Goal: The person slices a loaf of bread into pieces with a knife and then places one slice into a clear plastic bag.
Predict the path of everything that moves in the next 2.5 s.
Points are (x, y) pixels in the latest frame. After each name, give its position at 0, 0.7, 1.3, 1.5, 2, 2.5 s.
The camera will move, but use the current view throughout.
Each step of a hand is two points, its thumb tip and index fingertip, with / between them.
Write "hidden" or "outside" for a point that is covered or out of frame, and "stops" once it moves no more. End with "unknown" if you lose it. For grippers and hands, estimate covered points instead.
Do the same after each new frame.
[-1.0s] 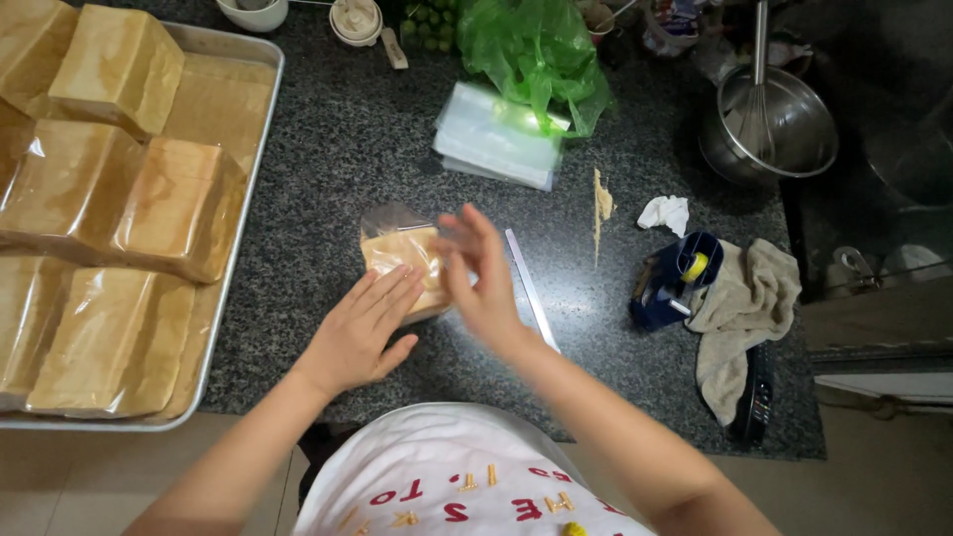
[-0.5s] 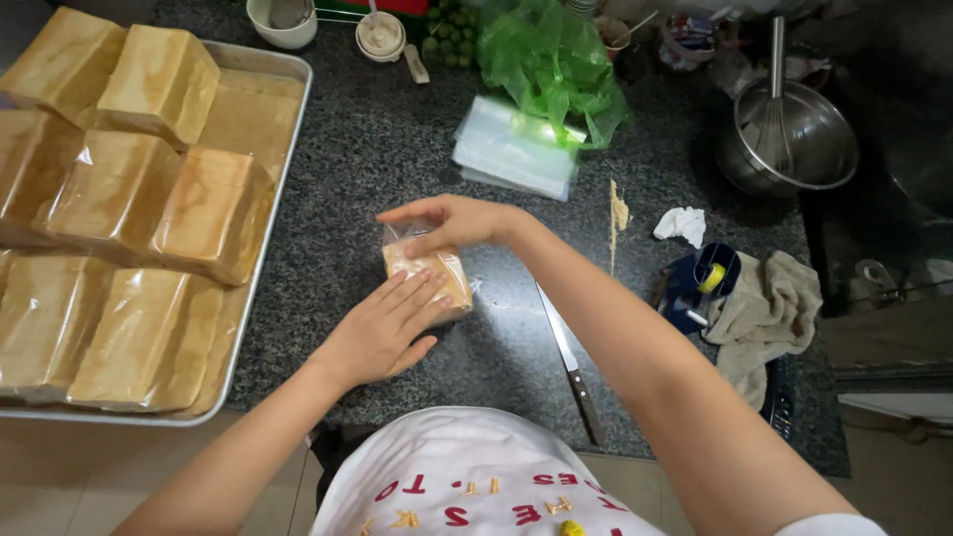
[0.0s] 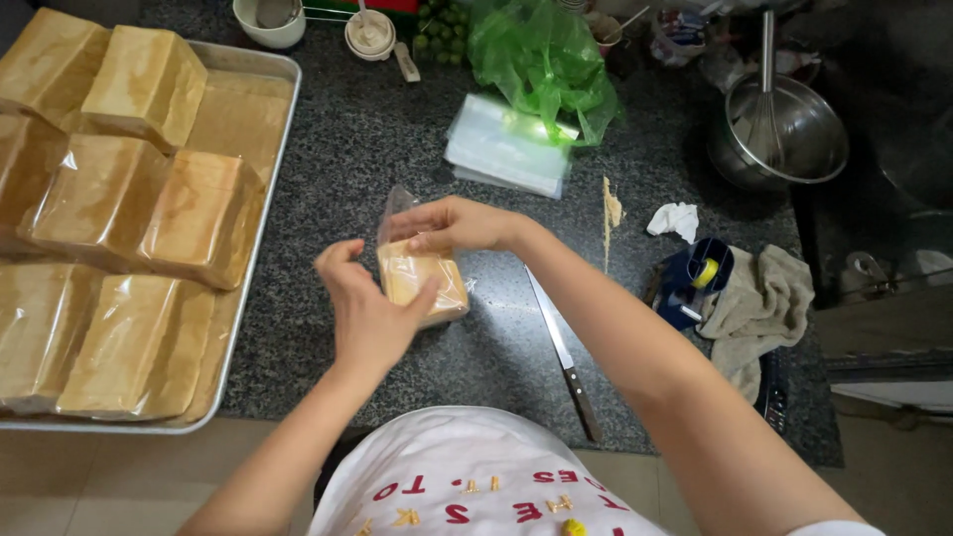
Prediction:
left hand: (431, 282)/(356, 243) (430, 287)/(428, 262) (427, 324)/(391, 272) (433, 330)/(400, 269) (427, 338)/(403, 287) (437, 330)/(423, 274)
right hand: (413, 250)/(386, 224) (394, 226)/(381, 221) (437, 241)/(442, 185) (432, 249)/(452, 201) (435, 252)/(445, 203) (426, 253)/(449, 200)

